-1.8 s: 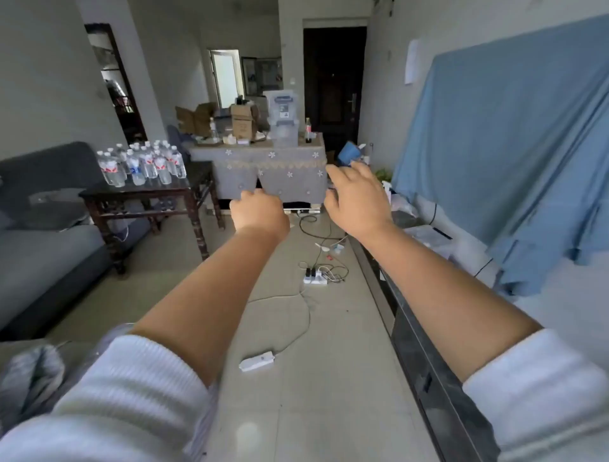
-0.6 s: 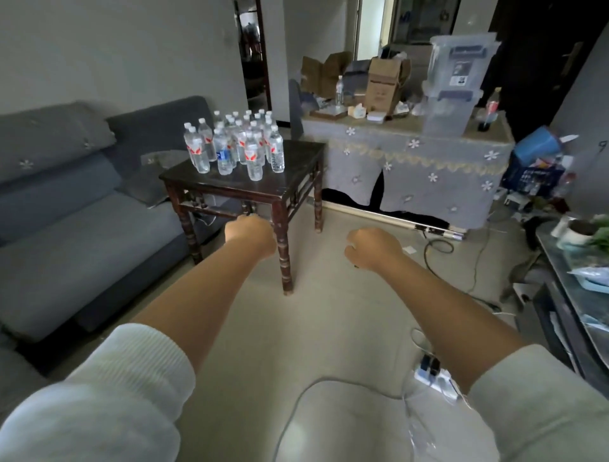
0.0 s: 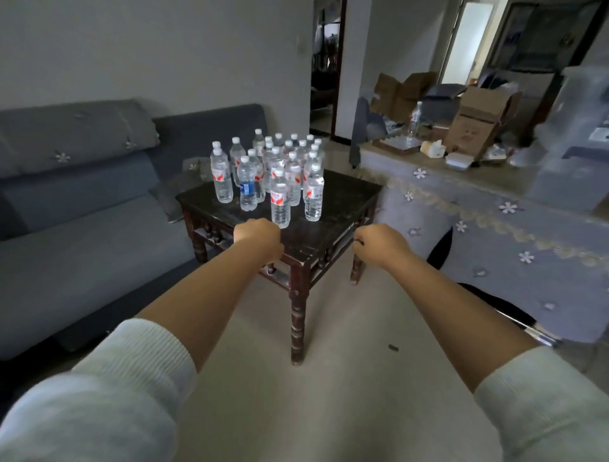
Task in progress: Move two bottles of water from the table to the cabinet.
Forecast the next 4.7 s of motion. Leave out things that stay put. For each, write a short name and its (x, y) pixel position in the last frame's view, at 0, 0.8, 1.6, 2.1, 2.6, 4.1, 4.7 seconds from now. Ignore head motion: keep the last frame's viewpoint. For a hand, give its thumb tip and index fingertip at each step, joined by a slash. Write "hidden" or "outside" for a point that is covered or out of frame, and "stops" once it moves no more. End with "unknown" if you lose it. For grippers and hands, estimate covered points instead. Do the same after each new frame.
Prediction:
clear water bottle with red label: (280, 202) (280, 202) (278, 194) (313, 183) (404, 271) hidden hidden
clear water bottle with red label: (313, 195) (313, 195) (310, 192) (341, 211) (407, 334) hidden hidden
left hand: (276, 241)/(269, 236) (278, 174)/(276, 164) (288, 178)/(285, 178) (330, 176)/(331, 173) (435, 267)/(428, 250) unknown
right hand: (356, 239)/(360, 246) (312, 170)/(314, 171) (308, 175)/(309, 173) (339, 193)/(343, 192) (425, 304)/(434, 306) unknown

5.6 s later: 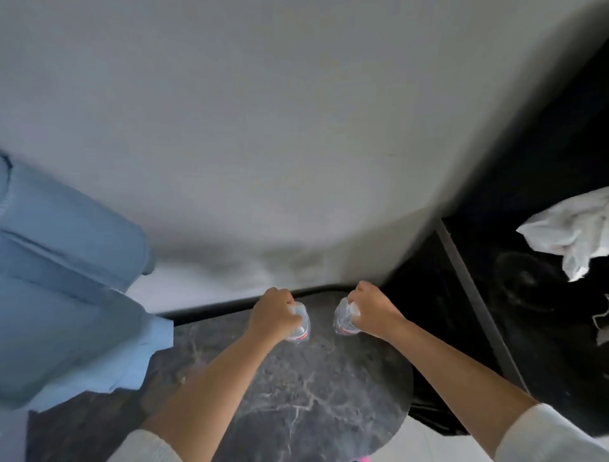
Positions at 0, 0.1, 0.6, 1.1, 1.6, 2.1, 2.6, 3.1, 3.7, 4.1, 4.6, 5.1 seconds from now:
clear water bottle with red label: (298, 324) (302, 312) (317, 292) (317, 293) (315, 293) (316, 291) (311, 285) stops
clear water bottle with red label: (346, 317) (340, 303) (339, 290) (333, 290) (330, 290) (328, 290) (336, 282) stops
left hand: (288, 311)/(292, 310) (294, 300)/(295, 298) (312, 279)/(313, 276) (315, 281)/(312, 279) (313, 278)/(309, 277) (314, 284)/(310, 272) (252, 292)/(259, 287) outside unknown
right hand: (354, 315)/(349, 307) (348, 301)/(345, 300) (340, 280)/(338, 272) (338, 281)/(332, 271) (335, 281)/(327, 273) (333, 281)/(326, 277) (304, 268)/(293, 255) (73, 436)/(56, 430) unknown

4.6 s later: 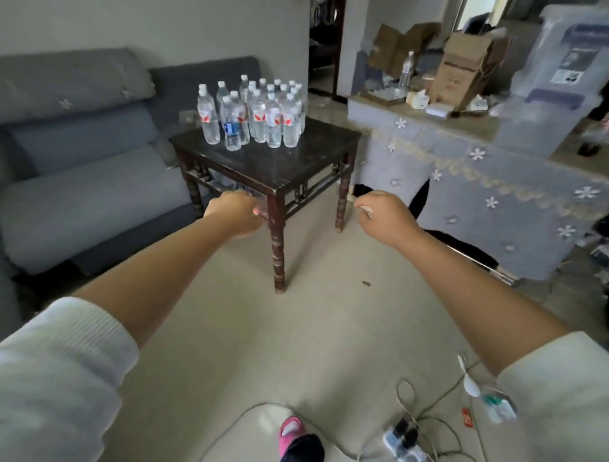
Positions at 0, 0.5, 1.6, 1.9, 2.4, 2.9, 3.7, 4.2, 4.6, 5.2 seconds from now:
clear water bottle with red label: (208, 119) (208, 119) (208, 119) (208, 119) (206, 120) (207, 121) (239, 162) (235, 251) (307, 326) outside
water bottle with blue label: (231, 126) (231, 126) (222, 116) (225, 122) (228, 125) (229, 130) (226, 198) (203, 324) (218, 455) outside
left hand: (257, 214)/(258, 210) (218, 143)/(217, 146) (165, 81)/(165, 83) (174, 89)/(175, 90) (203, 95)/(207, 92) (205, 103)/(202, 94) (225, 136)/(234, 134) (220, 219)/(231, 211) (301, 311)/(310, 290) outside
right hand: (364, 215)/(356, 206) (295, 133)/(292, 130) (213, 95)/(218, 93) (216, 100)/(221, 101) (219, 101)/(223, 99) (220, 104)/(224, 103) (207, 148)/(217, 156) (185, 259)/(189, 275) (204, 397)/(213, 424) outside

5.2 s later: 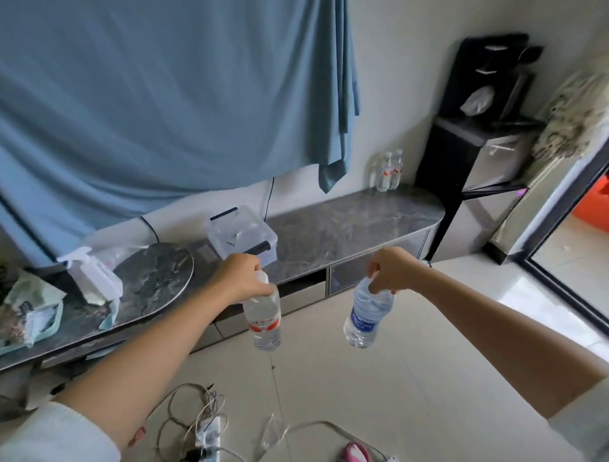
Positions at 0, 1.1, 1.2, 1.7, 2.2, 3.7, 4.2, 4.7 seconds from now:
clear water bottle with red label: (263, 313) (373, 142) (378, 141) (409, 137) (410, 149) (397, 160) (397, 158) (405, 149)
water bottle with blue label: (366, 314) (402, 152) (405, 146) (436, 138) (429, 147) (404, 160) (404, 160) (414, 147)
left hand: (275, 287)/(257, 283) (378, 134)/(376, 127) (384, 131)/(382, 127) (409, 132)/(405, 131) (407, 151)/(407, 146) (398, 162)/(391, 164) (400, 161)/(391, 162) (379, 149)/(376, 155)
right hand: (371, 287)/(370, 287) (404, 146)/(401, 144) (407, 140)/(403, 139) (432, 136)/(426, 136) (432, 145)/(426, 147) (406, 158)/(402, 161) (407, 158)/(399, 161) (396, 142)/(390, 146)

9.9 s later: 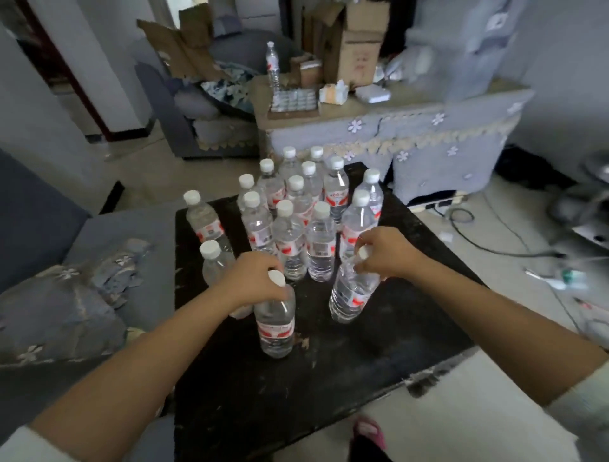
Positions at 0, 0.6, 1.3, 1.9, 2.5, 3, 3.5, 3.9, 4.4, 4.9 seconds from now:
clear water bottle with red label: (276, 319) (556, 352) outside outside hidden hidden hidden hidden hidden hidden
clear water bottle with red label: (353, 289) outside outside outside hidden hidden hidden hidden hidden hidden
left hand: (290, 289)/(285, 282) outside outside outside unknown
right hand: (352, 267)/(351, 252) outside unknown

